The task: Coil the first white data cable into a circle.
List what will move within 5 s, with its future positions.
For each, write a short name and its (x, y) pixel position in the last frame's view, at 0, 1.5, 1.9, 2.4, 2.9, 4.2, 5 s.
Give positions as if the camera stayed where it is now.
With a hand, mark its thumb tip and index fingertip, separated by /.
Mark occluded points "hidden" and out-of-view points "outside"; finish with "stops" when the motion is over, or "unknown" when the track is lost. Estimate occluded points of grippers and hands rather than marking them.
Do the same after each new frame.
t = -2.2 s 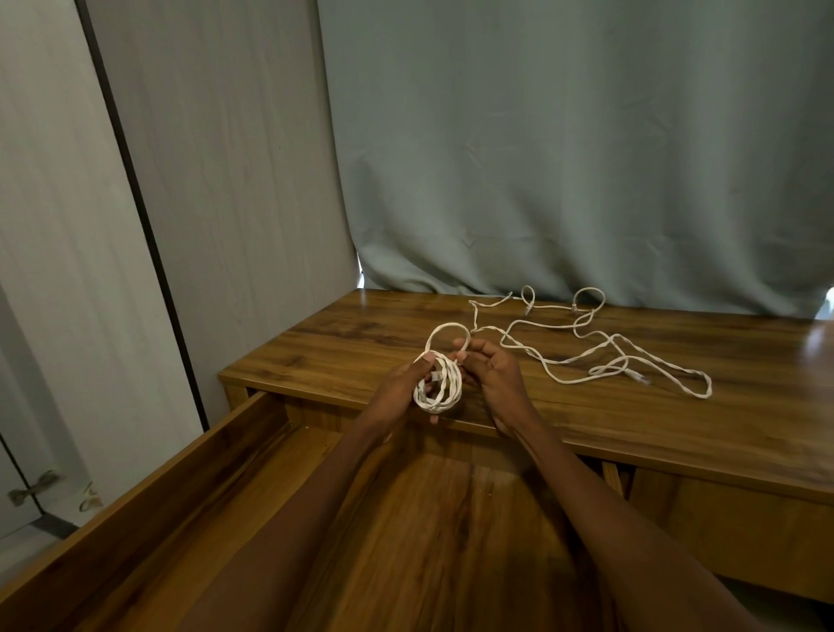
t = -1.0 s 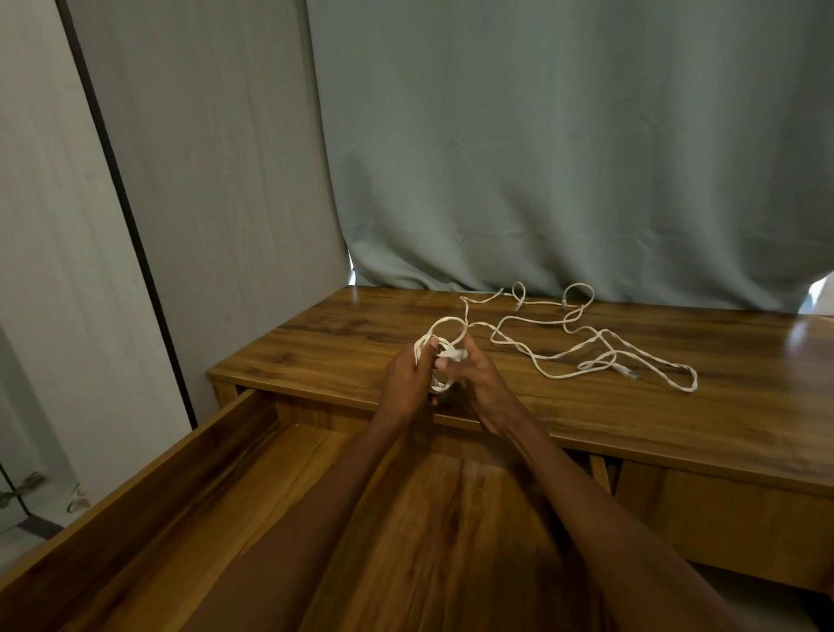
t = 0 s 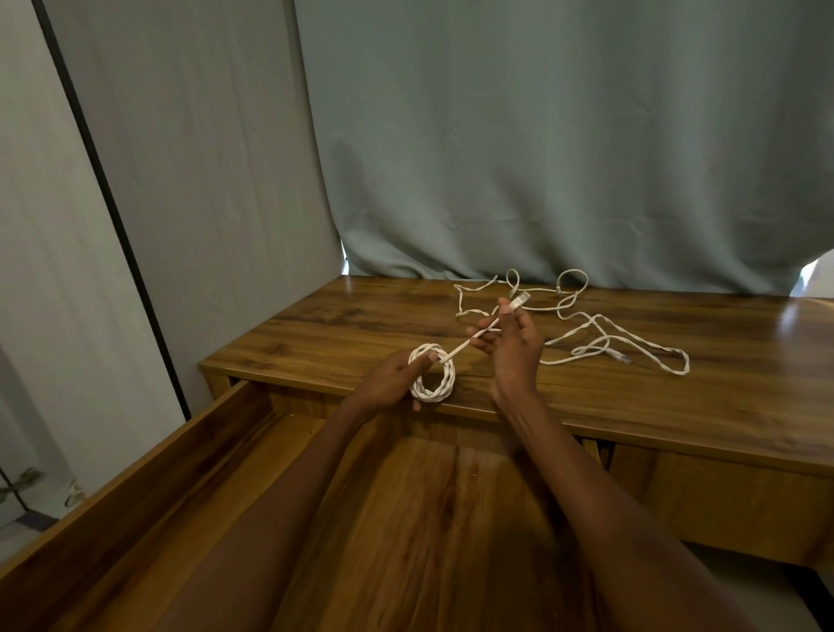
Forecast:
white data cable: (431, 371) (389, 377) (377, 368) (377, 376) (396, 384) (381, 397) (381, 376)
left hand: (437, 354)/(443, 375) (388, 353)/(400, 378) (376, 350)/(386, 373) (376, 355)/(386, 377) (395, 372)/(407, 384) (380, 382)/(385, 367) (378, 361)/(381, 347)
right hand: (503, 304)/(493, 305) (400, 357)/(392, 360) (375, 385)/(372, 346) (395, 356)/(392, 345) (445, 318)/(429, 327) (389, 374)/(386, 351) (386, 371)/(383, 346)

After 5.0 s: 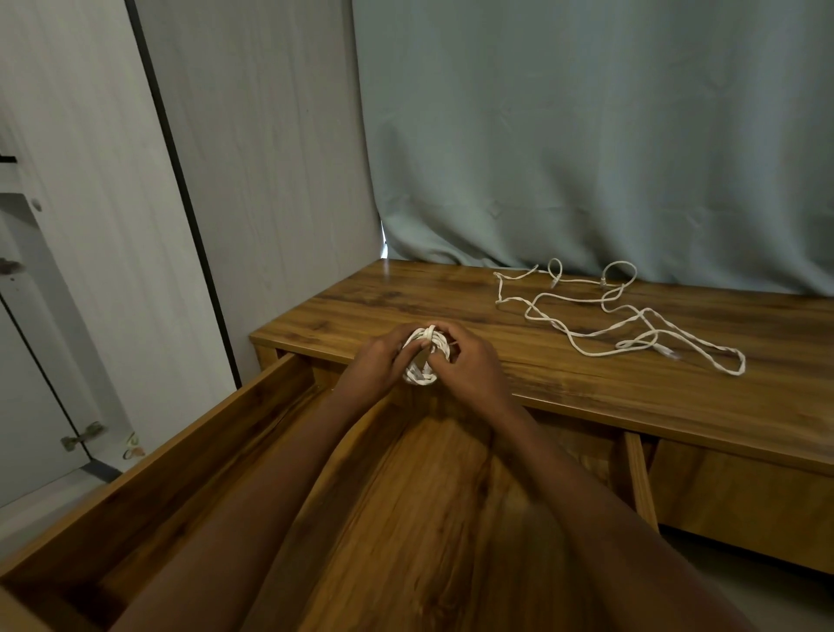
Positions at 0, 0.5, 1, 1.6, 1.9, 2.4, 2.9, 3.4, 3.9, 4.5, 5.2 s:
white data cable: (425, 356) (420, 355) (419, 358) (408, 355) (409, 355) (405, 347) (394, 349) (402, 357) (395, 360) (401, 362) (403, 363)
left hand: (423, 341)/(425, 327) (414, 343)/(420, 328) (415, 343)/(423, 328) (403, 336)/(406, 333) (406, 339)/(408, 329) (404, 332)/(400, 323) (395, 332)/(389, 324) (405, 338)/(397, 332) (398, 341)/(389, 341) (404, 344)/(401, 352) (406, 343)/(403, 346)
right hand: (430, 350)/(427, 327) (431, 364)/(428, 320) (422, 353)/(429, 312) (427, 349)/(430, 345) (445, 330)/(441, 338) (437, 339)/(430, 337) (413, 378)/(410, 352) (414, 378)/(413, 353) (412, 374)/(404, 352) (418, 368)/(414, 351) (415, 368)/(412, 369)

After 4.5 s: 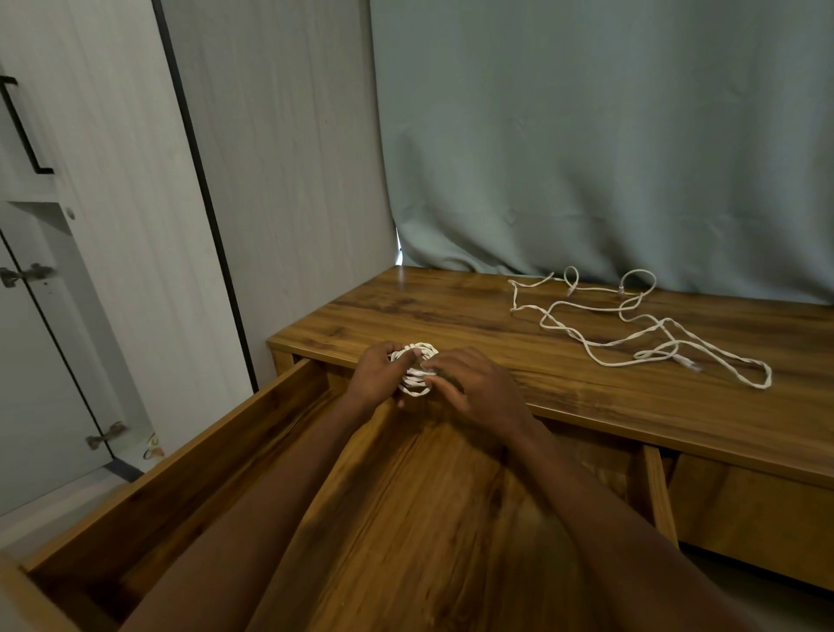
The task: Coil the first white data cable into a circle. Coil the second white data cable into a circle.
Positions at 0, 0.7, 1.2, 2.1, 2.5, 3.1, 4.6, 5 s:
white data cable: (414, 369) (416, 370) (403, 354) (414, 358) (413, 359) (410, 357) (311, 317) (310, 318)
left hand: (417, 351)/(414, 359) (420, 350)/(416, 353) (399, 335)/(389, 331) (414, 343)/(404, 335) (413, 344)/(402, 333) (405, 350)/(401, 331) (281, 351)/(283, 352) (312, 344)/(313, 348)
right hand: (432, 375)/(427, 359) (429, 376)/(425, 376) (421, 365)/(429, 360) (446, 348)/(447, 335) (438, 363)/(436, 342) (425, 361)/(417, 342) (314, 322)/(325, 305) (351, 324)/(355, 317)

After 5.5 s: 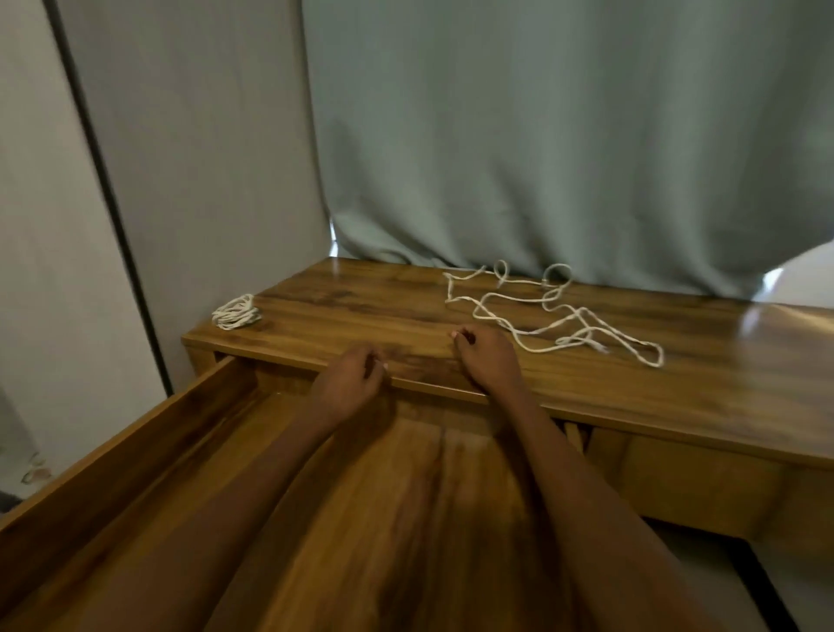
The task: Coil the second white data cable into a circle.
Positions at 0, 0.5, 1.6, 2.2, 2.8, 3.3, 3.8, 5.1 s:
white data cable: (584, 317) (584, 317) (554, 332) (470, 316) (444, 305) (426, 312) (396, 321) (390, 332)
thin white cable: (530, 301) (527, 301) (503, 317) (508, 311) (519, 315) (522, 316) (505, 316) (505, 316)
left hand: (386, 362)/(384, 359) (452, 379)/(449, 373) (445, 382)/(449, 374) (452, 383)/(435, 348) (386, 310)/(421, 331) (396, 342)/(396, 344) (357, 297)/(346, 334) (382, 339)/(350, 372)
right hand: (457, 334)/(451, 336) (515, 359)/(523, 339) (563, 362)/(563, 364) (484, 319)/(474, 328) (442, 321)/(436, 313) (447, 312)/(435, 298) (396, 326)/(390, 311) (394, 331)/(399, 336)

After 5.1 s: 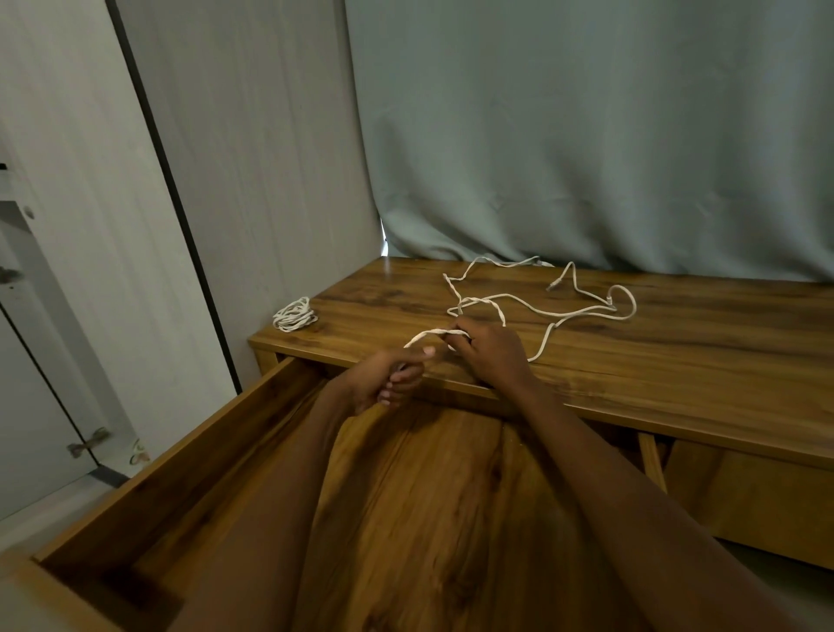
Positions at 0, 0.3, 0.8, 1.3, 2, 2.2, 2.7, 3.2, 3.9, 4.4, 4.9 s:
white data cable: (439, 332) (415, 309) (381, 364) (429, 340) (397, 308) (374, 330) (381, 318) (421, 351) (351, 321) (425, 363) (391, 333)
left hand: (430, 341)/(398, 374) (367, 292)/(359, 323) (324, 298)/(341, 306) (417, 319)/(402, 384) (371, 292)/(360, 327) (341, 297)/(350, 312) (400, 315)/(413, 339) (442, 315)/(419, 357) (374, 317)/(385, 330) (445, 336)/(420, 377) (392, 309)/(387, 338)
right hand: (443, 331)/(449, 336) (436, 339)/(438, 333) (399, 377)/(394, 365) (439, 337)/(447, 339) (455, 332)/(447, 318) (447, 349)/(418, 325) (437, 338)/(436, 332) (451, 324)/(442, 298) (416, 359)/(412, 351) (463, 330)/(446, 304) (444, 340)/(473, 287)

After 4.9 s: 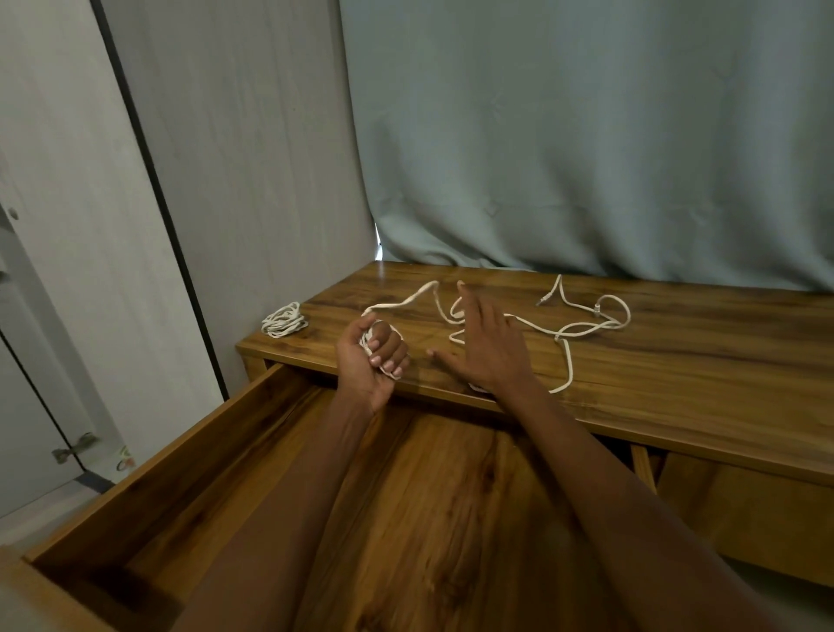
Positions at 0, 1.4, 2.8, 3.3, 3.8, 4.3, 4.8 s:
white data cable: (379, 341) (409, 357) (377, 343) (337, 353) (335, 348) (381, 364) (391, 353)
left hand: (381, 316)/(375, 347) (409, 344)/(391, 378) (372, 302)/(351, 355) (311, 308)/(322, 332) (372, 320)/(367, 369) (418, 375)/(400, 387) (439, 371)/(417, 365)
right hand: (435, 347)/(465, 294) (429, 339)/(418, 334) (425, 358)/(415, 347) (397, 383)/(384, 382) (409, 373)/(392, 370) (451, 342)/(425, 333) (410, 328)/(412, 331)

